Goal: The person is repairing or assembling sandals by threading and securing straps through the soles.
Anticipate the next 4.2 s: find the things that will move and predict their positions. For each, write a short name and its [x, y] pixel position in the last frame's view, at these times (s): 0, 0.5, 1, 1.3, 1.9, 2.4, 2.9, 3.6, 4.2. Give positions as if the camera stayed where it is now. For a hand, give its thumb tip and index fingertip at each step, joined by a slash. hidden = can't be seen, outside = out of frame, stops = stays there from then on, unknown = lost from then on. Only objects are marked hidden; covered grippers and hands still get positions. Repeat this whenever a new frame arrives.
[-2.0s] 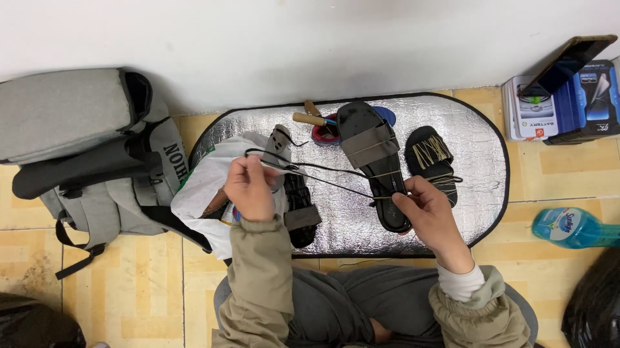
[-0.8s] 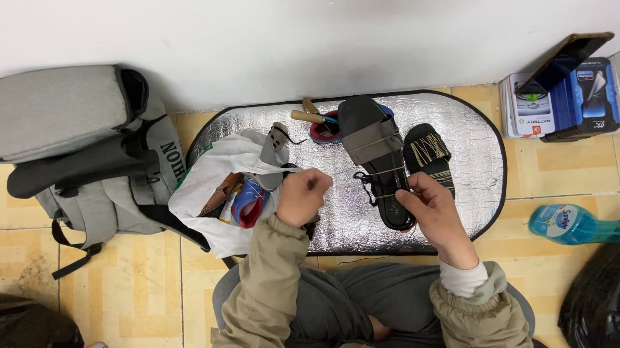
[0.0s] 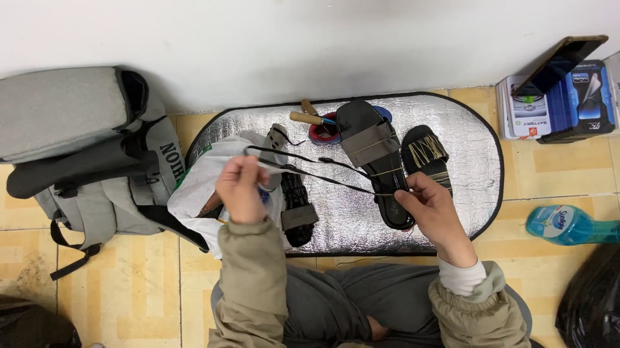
black sandal with grey strap and rubber bands: [378, 162] [405, 152] [402, 150] [379, 159] [384, 151] [380, 153] [367, 161] [371, 162] [361, 169]
long black shoelace: [286, 169] [236, 201] [313, 175] [323, 179] [323, 193] [323, 193] [323, 193] [323, 193] [305, 201]
left hand: [252, 157]/[256, 162] [79, 235]/[97, 226] [210, 183]/[206, 164] [364, 190]/[374, 180] [378, 221]/[379, 224] [378, 216]/[384, 209] [362, 201]/[370, 204] [374, 201]/[380, 194] [367, 205]/[373, 204]
right hand: [405, 191]/[401, 190] [419, 184]/[426, 189] [422, 190]/[418, 187] [400, 199]/[396, 196] [400, 203]/[397, 192] [390, 207]/[393, 192] [379, 212]/[382, 196] [384, 200]/[387, 195] [385, 204]/[380, 201]

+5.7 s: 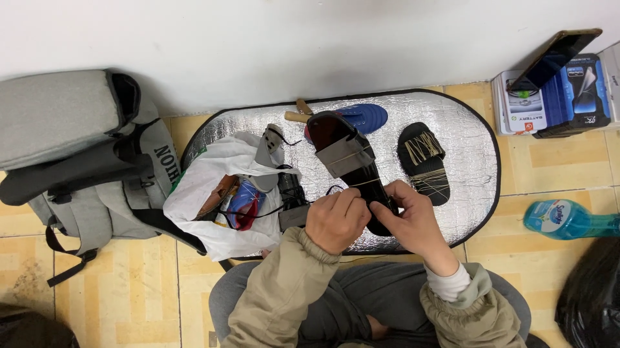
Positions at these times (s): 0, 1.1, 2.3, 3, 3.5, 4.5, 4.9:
long black shoelace: [300, 204] [298, 205] [288, 208] [298, 209] [342, 181] [336, 177] [305, 174]
left hand: [358, 202]/[358, 208] [361, 200]/[359, 202] [346, 192]/[349, 188] [351, 195]/[351, 201] [357, 198]/[355, 195] [364, 198]/[359, 200] [278, 160]/[281, 163]

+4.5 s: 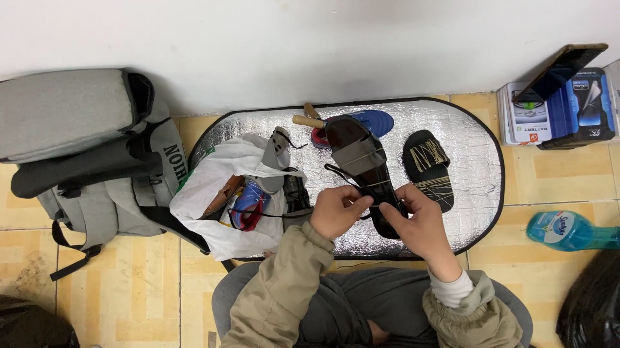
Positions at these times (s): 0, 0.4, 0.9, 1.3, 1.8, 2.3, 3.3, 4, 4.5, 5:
black sandal with grey strap and rubber bands: [367, 173] [367, 177] [373, 171] [371, 173] [380, 175] [395, 175] [427, 166] [380, 160] [393, 149] [400, 154]
long black shoelace: [341, 179] [311, 175] [355, 212] [334, 182] [263, 178] [240, 192] [311, 261] [281, 227] stops
left hand: [368, 200]/[364, 202] [285, 160]/[288, 163] [353, 206]/[349, 216] [369, 201]/[368, 202] [187, 167]/[192, 170] [122, 189]/[129, 186] [168, 323]/outside [384, 206]/[382, 199] [388, 217]/[385, 224] [390, 218]/[390, 218]
right hand: [387, 204]/[388, 204] [390, 206]/[391, 206] [397, 201]/[399, 201] [390, 204]/[393, 204] [405, 206]/[408, 205] [417, 204]/[425, 206] [445, 195]/[456, 200] [398, 209]/[396, 194] [405, 203]/[405, 189] [395, 205]/[407, 190]

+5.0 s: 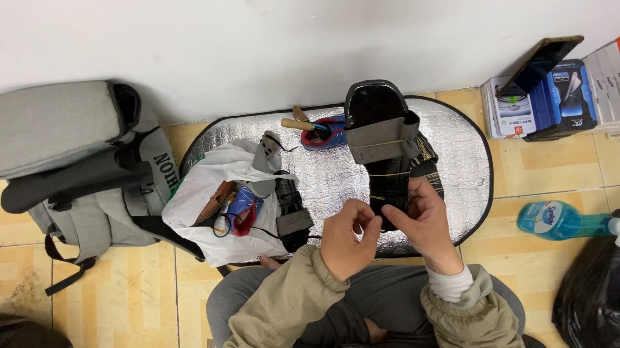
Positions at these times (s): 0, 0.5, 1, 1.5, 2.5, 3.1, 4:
black sandal with grey strap and rubber bands: [384, 156] [369, 162] [368, 164] [359, 165] [360, 173] [351, 174] [360, 176]
long black shoelace: [271, 235] [271, 235] [271, 235] [271, 235] [271, 235] [269, 232] [304, 197]
left hand: [377, 219]/[377, 220] [357, 207]/[372, 202] [355, 206]/[374, 204] [357, 199]/[359, 204] [364, 207]/[376, 201] [359, 207]/[366, 206] [284, 171]/[287, 175]
right hand: [382, 207]/[392, 191] [375, 214]/[383, 197] [378, 217]/[385, 201] [370, 217]/[377, 202] [376, 202]/[382, 201] [373, 212]/[374, 203] [384, 205]/[387, 204]

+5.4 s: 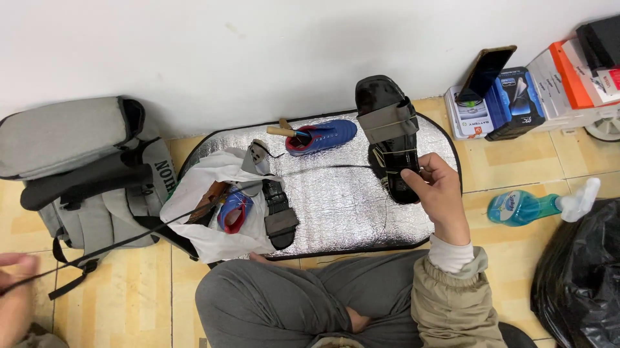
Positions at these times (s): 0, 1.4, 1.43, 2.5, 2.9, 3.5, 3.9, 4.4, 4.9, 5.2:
black sandal with grey strap and rubber bands: [391, 139] [335, 153] [335, 152] [340, 149] [335, 152] [331, 160] [335, 160] [334, 160] [320, 170] [321, 173]
long black shoelace: [174, 220] [233, 260] stops
left hand: [32, 255]/[29, 260] [329, 194]/[333, 193] [329, 195]/[334, 193] [351, 210]/[346, 198] [322, 194]/[337, 186] [329, 190]/[331, 195] [333, 193]/[335, 198] [335, 191]/[337, 188] [330, 195]/[332, 195] [327, 198]/[329, 198]
right hand: [404, 171]/[417, 177] [352, 191]/[352, 180] [353, 191]/[352, 180] [347, 193]/[357, 181] [339, 194]/[346, 177] [347, 198]/[353, 187] [347, 193]/[353, 187] [345, 192]/[352, 183] [343, 206]/[347, 189] [345, 201]/[346, 194]

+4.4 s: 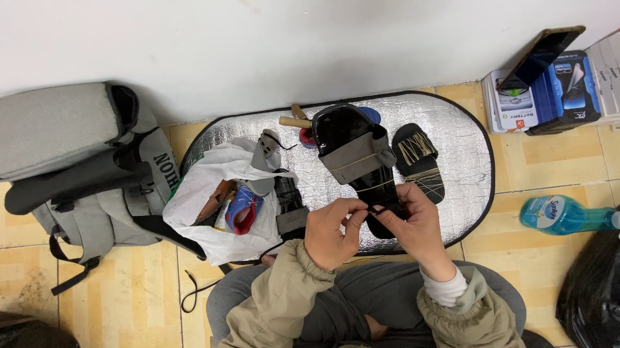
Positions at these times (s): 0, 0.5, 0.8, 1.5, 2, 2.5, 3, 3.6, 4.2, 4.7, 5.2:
black sandal with grey strap and rubber bands: [363, 170] [345, 182] [347, 186] [379, 158] [347, 170] [349, 174] [357, 175] [358, 177] stops
left hand: [364, 210]/[368, 208] [359, 215]/[361, 215] [355, 218]/[358, 218] [356, 213]/[338, 206] [353, 211]/[359, 198] [354, 214]/[357, 207] [359, 215]/[366, 207] [362, 217]/[362, 205] [363, 219]/[363, 207] [360, 217]/[363, 203] [359, 220]/[363, 210]
right hand: [373, 208]/[382, 197] [371, 223]/[376, 204] [373, 219]/[375, 210] [392, 200]/[392, 192] [370, 206]/[362, 204] [352, 211]/[355, 208] [360, 214]/[361, 218] [363, 212]/[355, 206] [365, 214]/[365, 218] [369, 210]/[363, 213] [366, 215]/[355, 215]

